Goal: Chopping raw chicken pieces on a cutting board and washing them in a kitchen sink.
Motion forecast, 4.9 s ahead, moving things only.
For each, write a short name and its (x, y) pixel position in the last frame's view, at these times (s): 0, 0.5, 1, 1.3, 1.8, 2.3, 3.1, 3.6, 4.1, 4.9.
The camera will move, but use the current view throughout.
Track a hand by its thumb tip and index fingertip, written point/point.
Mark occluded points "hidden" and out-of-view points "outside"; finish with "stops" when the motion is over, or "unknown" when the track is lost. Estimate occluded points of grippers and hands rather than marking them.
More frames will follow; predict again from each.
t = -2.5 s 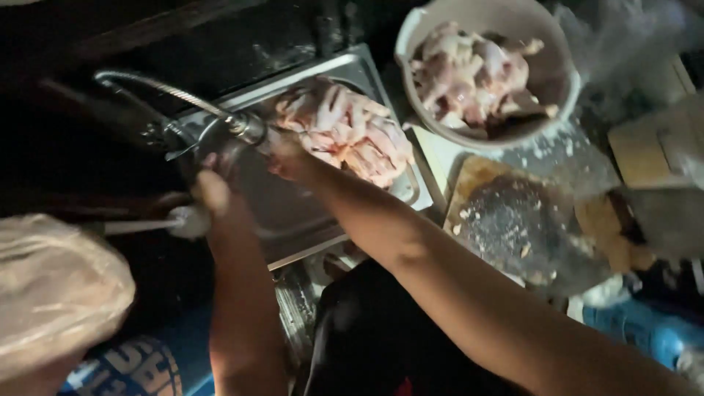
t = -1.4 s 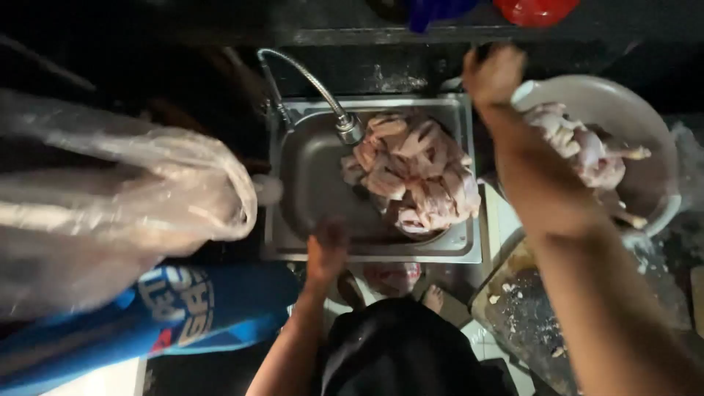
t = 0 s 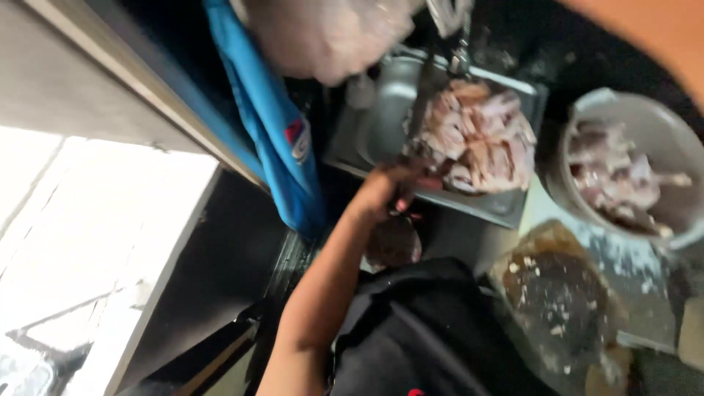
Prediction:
black-handled kitchen knife: (416, 126) (415, 130) (373, 205) (379, 233) (475, 239) (499, 237) (534, 234) (642, 280) (619, 273) (603, 252)
honing steel rod: hidden hidden hidden (513, 229) (591, 272) (591, 271) (633, 278) (606, 259) (604, 251) (616, 261)
left hand: (418, 175)/(434, 170) (418, 193)/(422, 180) (372, 244)/(369, 229) (379, 266)/(378, 265) (472, 268)/(464, 262) (524, 245)/(495, 245) (534, 238)/(507, 235) (580, 275)/(565, 266) (558, 259)/(563, 250) (558, 254)/(562, 248)

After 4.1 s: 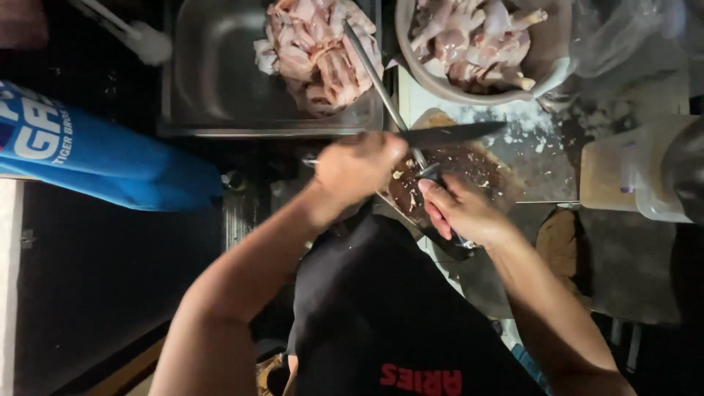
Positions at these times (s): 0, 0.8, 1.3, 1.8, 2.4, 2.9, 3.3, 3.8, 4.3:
black-handled kitchen knife: (431, 136) (406, 120) (319, 96) (336, 72) (417, 141) (432, 132) (383, 103) (330, 72) hidden
honing steel rod: (396, 119) (418, 125) (442, 127) (429, 132) (417, 144) (421, 123) (430, 127) (432, 132) (406, 149)
left hand: (371, 144)/(375, 133) (365, 139)/(368, 131) (303, 117)/(307, 125) (318, 117)/(321, 123) (405, 142)/(379, 159) (386, 139)/(393, 127) (371, 138)/(375, 131) (351, 88)/(344, 105) (321, 76)/(327, 96)
right hand: (423, 180)/(441, 222) (435, 180)/(446, 222) (451, 181)/(461, 226) (437, 193)/(450, 233) (436, 192)/(447, 233) (442, 187)/(439, 208) (446, 184)/(444, 208) (444, 185)/(439, 207) (435, 203)/(445, 245)

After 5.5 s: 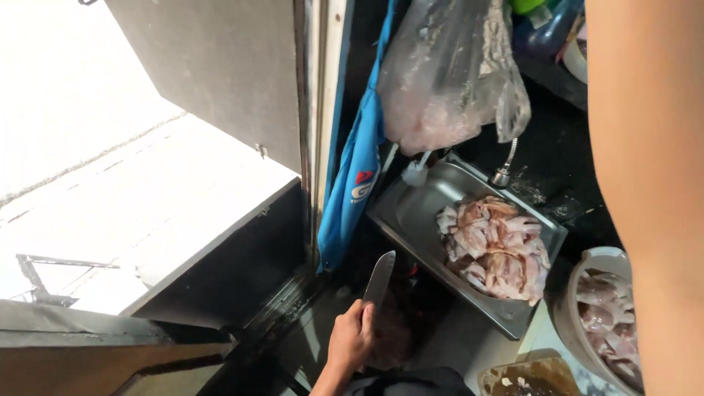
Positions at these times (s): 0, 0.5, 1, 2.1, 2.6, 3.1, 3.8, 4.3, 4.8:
black-handled kitchen knife: (376, 286) (387, 286) (424, 263) (466, 318) outside outside outside outside (509, 389)
left hand: (370, 307)/(372, 318) (380, 305)/(381, 319) (400, 247)/(430, 264) (460, 341)/(451, 332) outside outside (498, 394)/(496, 395) (483, 392)/(478, 389) (486, 389)/(476, 384)

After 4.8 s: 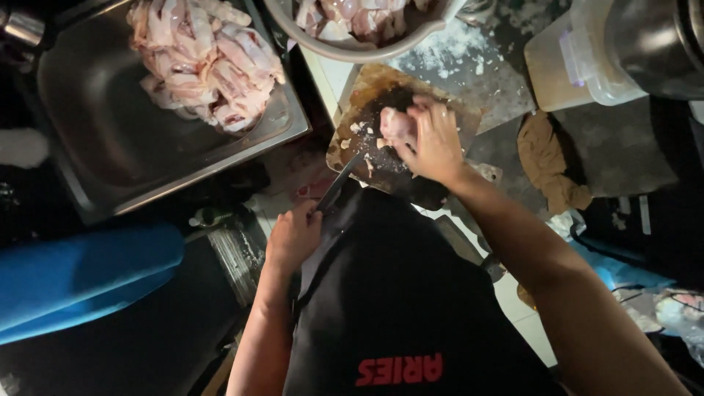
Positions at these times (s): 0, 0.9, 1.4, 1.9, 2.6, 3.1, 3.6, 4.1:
black-handled kitchen knife: (339, 184) (328, 185) (351, 164) (378, 157) (382, 156) (394, 134) (389, 133) (362, 139)
raw chicken drumstick: (396, 125) (392, 144) (396, 136) (395, 136) (391, 136) (394, 132) (393, 132) (403, 129)
left hand: (320, 216)/(320, 213) (318, 210)/(318, 203) (336, 204)/(335, 191) (360, 203)/(359, 179) (366, 188)/(368, 188) (383, 169)/(378, 157) (383, 158)/(376, 153) (360, 177)/(352, 153)
right hand: (393, 142)/(408, 110) (395, 143)/(389, 138) (416, 153)/(407, 133) (396, 156)/(395, 144) (392, 156)/(395, 142) (395, 152)/(397, 142) (397, 153)/(396, 139) (406, 144)/(411, 126)

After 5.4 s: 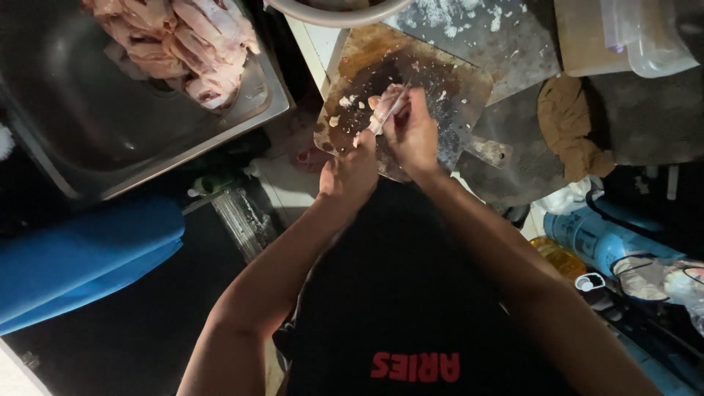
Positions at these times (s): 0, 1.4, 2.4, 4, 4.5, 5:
black-handled kitchen knife: (385, 116) (324, 127) (398, 94) (291, 173) (335, 144) (331, 152)
raw chicken drumstick: (389, 107) (401, 96) (406, 107) (128, 104) stops
raw chicken drumstick: hidden hidden hidden outside (423, 50) (392, 111)
left hand: (366, 153)/(368, 144) (320, 156)/(313, 154) (384, 133)/(378, 117) (292, 209)/(291, 209) (326, 177)/(327, 165) (326, 184)/(324, 180)
right hand: (377, 105)/(392, 91) (391, 112)/(413, 101) (396, 118)/(403, 101) outside (429, 56)/(436, 43) (389, 126)/(382, 113)

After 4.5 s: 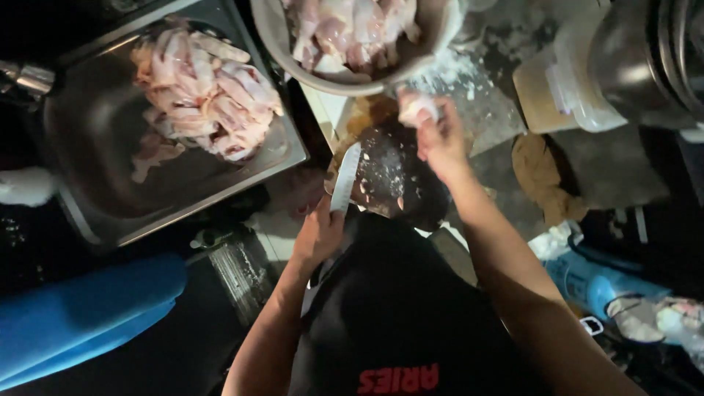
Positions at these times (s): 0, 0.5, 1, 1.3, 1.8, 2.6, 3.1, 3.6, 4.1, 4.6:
black-handled kitchen knife: (343, 185) (340, 191) (336, 192) (333, 188) (345, 191) (359, 177) (358, 182) (367, 184) (370, 177) (377, 158)
raw chicken drumstick: (417, 108) (392, 156) (396, 154) (388, 152) (383, 161) (384, 156) (381, 158) (381, 159) (378, 157) (376, 152)
left hand: (336, 213)/(335, 204) (336, 220)/(333, 217) (338, 221)/(332, 220) (335, 221)/(330, 212) (339, 223)/(338, 214) (354, 213)/(352, 196) (350, 218)/(350, 198) (356, 224)/(355, 199) (360, 210)/(359, 204) (369, 198)/(365, 185)
right hand: (422, 112)/(427, 103) (390, 168)/(384, 158) (408, 168)/(407, 161) (393, 167)/(395, 142) (392, 172)/(383, 160) (378, 178)/(378, 162) (374, 182)/(378, 162) (379, 183)/(384, 176) (377, 180)/(380, 164) (374, 175)/(374, 161)

